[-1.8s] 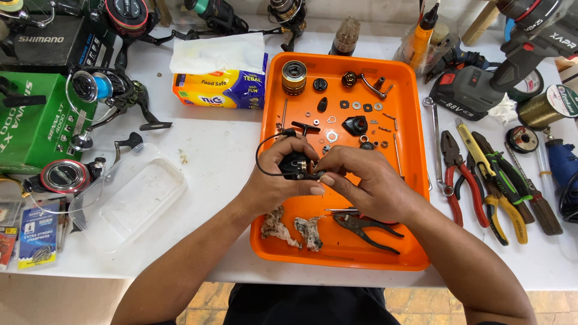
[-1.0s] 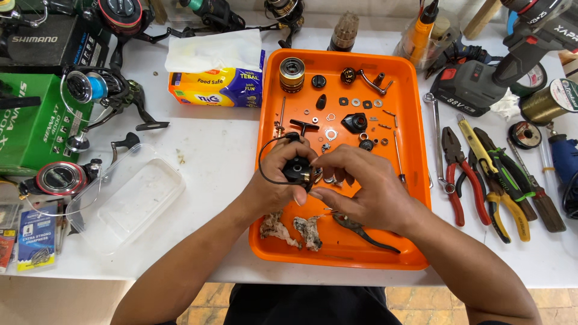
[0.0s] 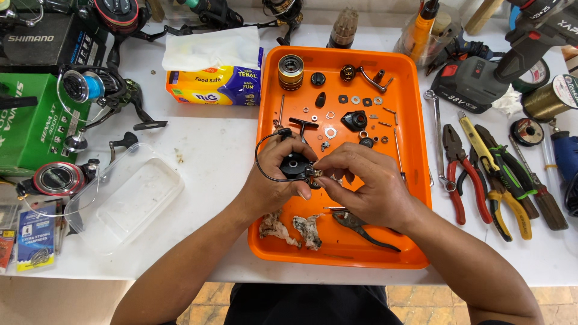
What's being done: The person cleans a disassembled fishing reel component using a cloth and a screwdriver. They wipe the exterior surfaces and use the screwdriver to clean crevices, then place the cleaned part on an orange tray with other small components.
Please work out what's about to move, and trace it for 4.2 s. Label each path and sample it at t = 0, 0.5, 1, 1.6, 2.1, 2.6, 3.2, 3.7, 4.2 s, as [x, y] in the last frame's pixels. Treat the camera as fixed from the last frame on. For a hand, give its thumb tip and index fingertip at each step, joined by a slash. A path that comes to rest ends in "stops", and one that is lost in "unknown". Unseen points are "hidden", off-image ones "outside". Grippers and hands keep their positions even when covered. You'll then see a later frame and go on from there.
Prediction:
black reel rotor with bail wire: [295, 168] [292, 176] [287, 184] [260, 161] [266, 161] [272, 164] [277, 166] [295, 182] [302, 188]
small round brass part: [313, 172] [328, 166] [339, 154] [355, 142] [366, 139] [376, 147] [385, 156] stops
left hand: [313, 198]/[313, 155] [270, 187]/[316, 165] [233, 159]/[312, 178] [197, 144]/[283, 149] [209, 147]/[286, 151] [215, 151]/[292, 153] [226, 164]/[297, 158] [250, 163]/[321, 171] [282, 178]/[327, 178]
right hand: [318, 175]/[316, 167] [332, 168]/[326, 159] [346, 157]/[337, 150] [361, 146]/[351, 137] [366, 142]/[361, 134] [391, 154]/[392, 153] [381, 131]/[380, 123] [318, 176]/[315, 168] [314, 179]/[314, 172]

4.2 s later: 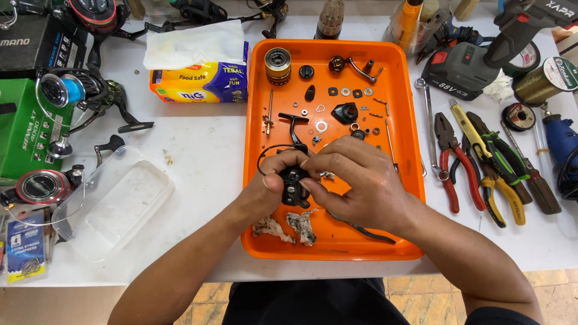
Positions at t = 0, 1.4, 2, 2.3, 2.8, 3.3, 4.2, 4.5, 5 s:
black reel rotor with bail wire: [293, 185] [266, 155] [265, 156] [271, 161] [271, 160] [276, 161] [272, 160] [275, 161] [270, 159]
crumpled stained cleaning cloth: [269, 228] [261, 214] [309, 167] [295, 175] [294, 177] [305, 171] [296, 170] [295, 170] [299, 181]
left hand: [270, 176]/[319, 174] [237, 144]/[284, 136] [246, 162]/[283, 138] [268, 171]/[289, 142] [272, 173]/[290, 144] [281, 180]/[296, 148] [286, 157]/[291, 147] [280, 151]/[294, 150] [284, 154]/[292, 156]
right hand: [304, 176]/[303, 168] [284, 224]/[270, 230] [315, 149]/[317, 133] [295, 156]/[291, 147] [291, 163]/[290, 152] [300, 157]/[296, 146] [296, 167]/[294, 157] [295, 166]/[293, 160] [297, 169]/[294, 165]

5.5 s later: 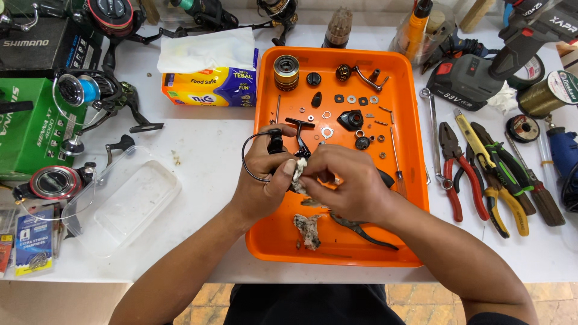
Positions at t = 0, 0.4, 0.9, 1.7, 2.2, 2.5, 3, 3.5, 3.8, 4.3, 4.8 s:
black reel rotor with bail wire: [277, 162] [276, 162] [280, 161] [278, 161] [275, 162] [287, 168] [261, 163] [282, 171] stops
crumpled stained cleaning cloth: [301, 179] [301, 191] [299, 187] [300, 193] [296, 191] [301, 195] [276, 211] [301, 178] [299, 180] stops
left hand: [291, 160]/[303, 174] [294, 163]/[296, 176] [296, 164]/[299, 177] [295, 167]/[301, 171] [295, 167]/[299, 169] [288, 157]/[307, 172] [222, 121]/[288, 159] [268, 151]/[301, 167] [276, 153]/[303, 165] [278, 158]/[307, 166] [279, 161]/[304, 165]
right hand: [301, 177]/[303, 178] [301, 178]/[302, 175] [304, 180]/[305, 182] [302, 182]/[305, 185] [300, 179]/[299, 182] [303, 173]/[305, 179] [290, 203]/[287, 199] [300, 167]/[301, 163] [300, 172]/[302, 142] [300, 171]/[301, 162] [296, 175]/[292, 159]

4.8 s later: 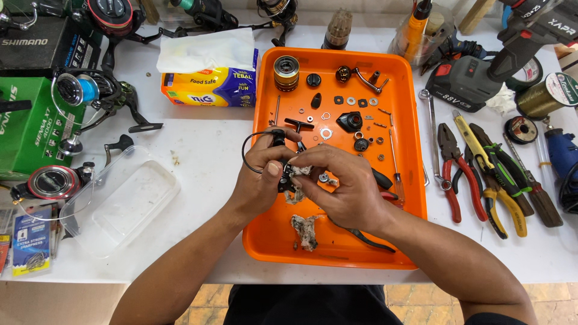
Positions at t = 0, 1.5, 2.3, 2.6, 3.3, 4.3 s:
black reel rotor with bail wire: [284, 172] [276, 163] [289, 176] [278, 168] [261, 165] [274, 176]
crumpled stained cleaning cloth: [296, 184] [298, 186] [303, 185] [299, 194] [299, 209] [266, 228]
left hand: [279, 162]/[304, 165] [296, 166]/[300, 170] [297, 164]/[305, 183] [304, 175]/[300, 169] [266, 203]/[284, 160] [222, 141]/[305, 143]
right hand: [296, 176]/[292, 160] [299, 173]/[296, 167] [302, 186]/[298, 184] [298, 183]/[300, 176] [300, 186]/[295, 183] [305, 162]/[307, 166]

